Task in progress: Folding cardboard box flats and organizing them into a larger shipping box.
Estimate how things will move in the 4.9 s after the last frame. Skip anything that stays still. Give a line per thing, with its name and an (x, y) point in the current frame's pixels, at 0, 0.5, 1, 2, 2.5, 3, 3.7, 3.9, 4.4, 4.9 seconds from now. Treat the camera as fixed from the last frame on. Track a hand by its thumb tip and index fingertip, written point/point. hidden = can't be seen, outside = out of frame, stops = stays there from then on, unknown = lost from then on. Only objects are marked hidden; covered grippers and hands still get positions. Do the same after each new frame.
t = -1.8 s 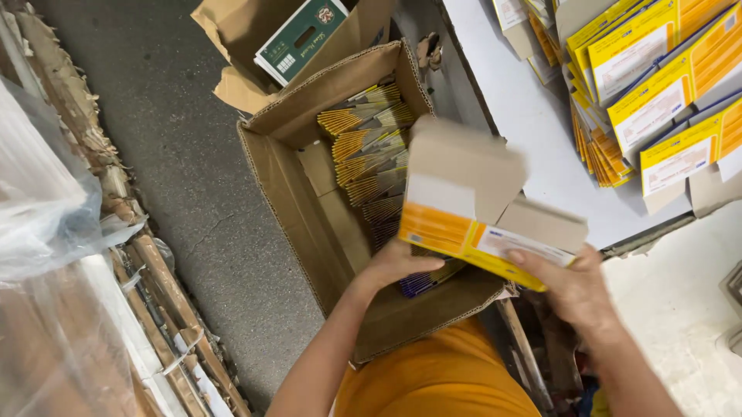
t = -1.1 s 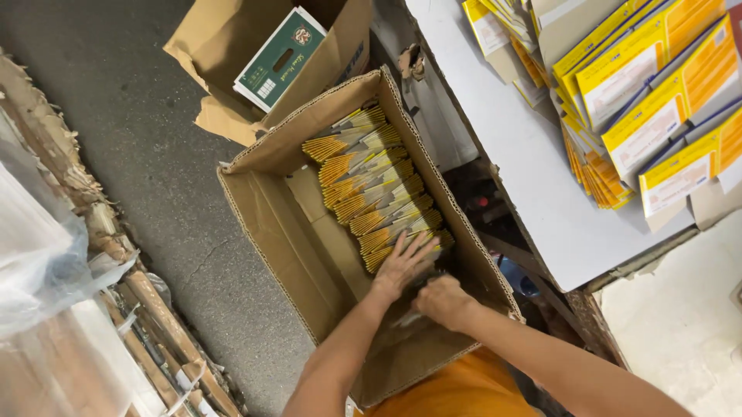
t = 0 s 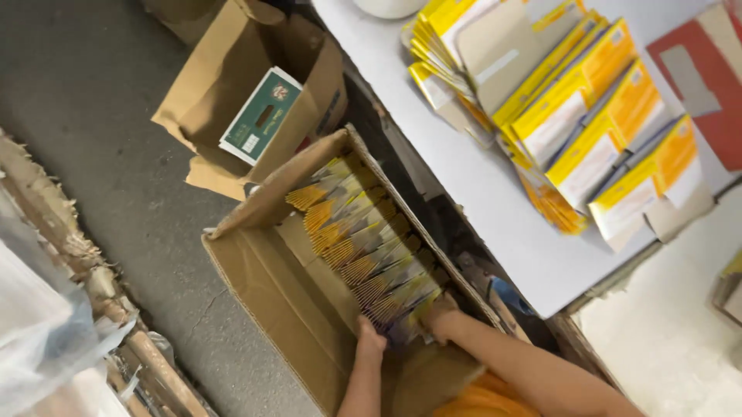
bundle of yellow carton flats: (402, 321) (458, 345) (458, 345) (458, 345) (458, 345) (458, 345) hidden hidden hidden hidden
bundle of yellow carton flats: (614, 156) (614, 156) (621, 106) (634, 87) (639, 82) (701, 83) outside outside outside outside
left hand: (352, 305)/(364, 306) (499, 142)/(491, 103) (589, 57)/(534, 74) (610, 54)/(552, 41) (596, 97)/(556, 42) (619, 171)/(582, 97) outside outside outside outside
right hand: (437, 333)/(431, 328) (599, 229)/(652, 154) (537, 201)/(598, 129) (541, 177)/(601, 101) (549, 171)/(615, 106) (676, 168)/(669, 133) outside outside outside outside

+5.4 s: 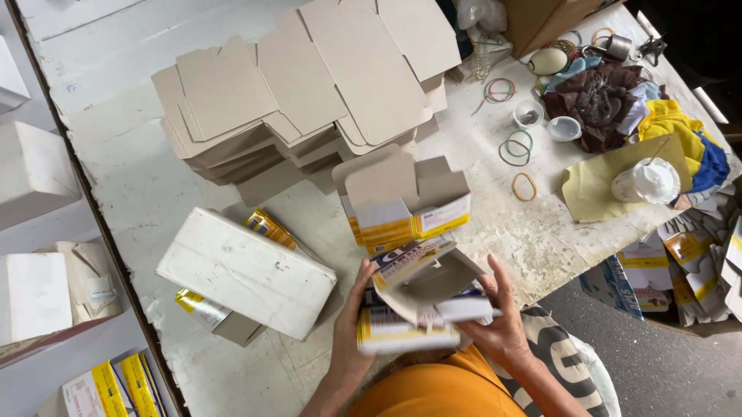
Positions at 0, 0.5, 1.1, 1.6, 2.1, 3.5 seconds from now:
bundle of yellow carton flats: (423, 301) (420, 319) (402, 287) (410, 296) (406, 294) (396, 233)
left hand: (386, 315)/(365, 263) (388, 326)/(366, 283) (388, 326)/(380, 313) (394, 331)/(354, 290) (392, 336)/(360, 293) (396, 283)/(319, 254)
right hand: (454, 319)/(495, 256) (451, 330)/(497, 267) (448, 320)/(505, 263) (449, 325)/(508, 273) (452, 324)/(504, 274) (437, 245)/(497, 180)

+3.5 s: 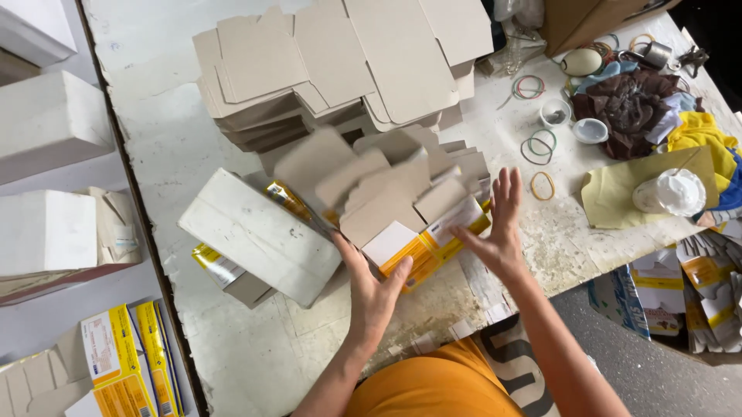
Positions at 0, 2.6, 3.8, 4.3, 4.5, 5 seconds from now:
bundle of yellow carton flats: (412, 214) (241, 414) outside outside outside outside
left hand: (408, 261)/(336, 228) outside outside outside outside outside
right hand: (451, 232)/(518, 171) outside/(266, 404) outside outside outside outside

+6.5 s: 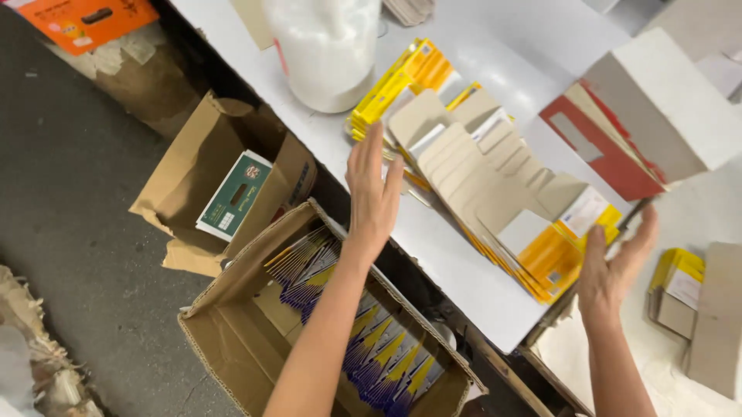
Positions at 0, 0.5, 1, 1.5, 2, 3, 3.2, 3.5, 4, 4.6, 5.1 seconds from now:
bundle of yellow carton flats: (516, 214) (487, 188) (576, 256) outside outside outside outside outside outside outside outside
left hand: (396, 163)/(379, 130) (488, 208)/(459, 172) (552, 271)/(551, 253) outside outside outside outside outside outside outside outside
right hand: (580, 231)/(632, 209) (521, 195)/(570, 169) (625, 282)/(735, 213) outside outside outside outside outside outside outside outside

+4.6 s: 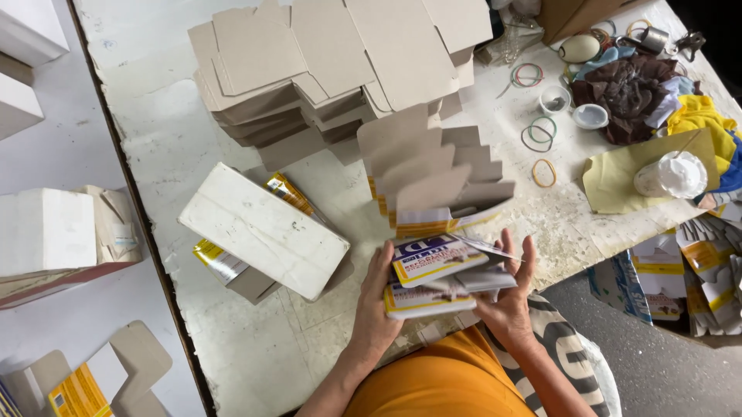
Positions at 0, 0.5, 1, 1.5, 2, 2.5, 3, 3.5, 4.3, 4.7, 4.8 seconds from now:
bundle of yellow carton flats: (446, 269) (446, 277) (439, 285) (434, 268) (436, 261) (439, 225) (441, 223) (442, 230) (439, 226) (443, 187) (444, 188)
left hand: (411, 287)/(381, 245) (408, 287)/(382, 242) (412, 301)/(375, 251) (414, 300)/(374, 251) (419, 308)/(365, 246) (402, 232)/(379, 214) (400, 233)/(382, 214) (397, 234)/(387, 218) (393, 223)/(388, 221) (408, 197)/(372, 169) (412, 200)/(382, 175)
right hand: (463, 294)/(533, 240) (467, 297)/(527, 245) (459, 310)/(527, 258) (471, 303)/(537, 262) (450, 312)/(532, 261) (468, 248)/(549, 184) unknown

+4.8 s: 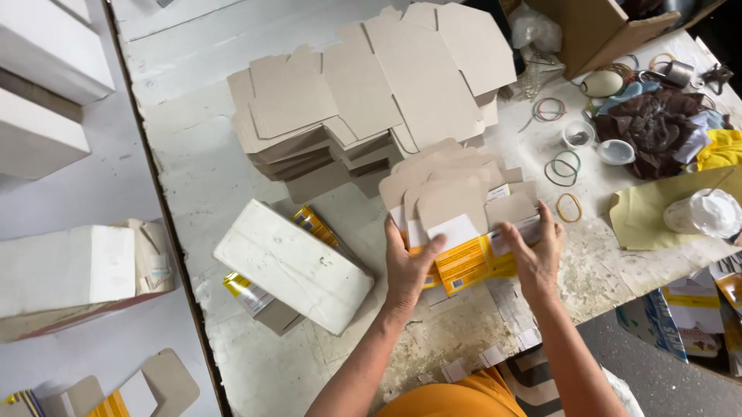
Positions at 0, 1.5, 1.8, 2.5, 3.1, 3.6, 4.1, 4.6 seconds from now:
bundle of yellow carton flats: (464, 220) outside outside outside outside outside outside outside
left hand: (433, 235)/(402, 207) (348, 413)/(334, 367) outside outside outside outside outside outside

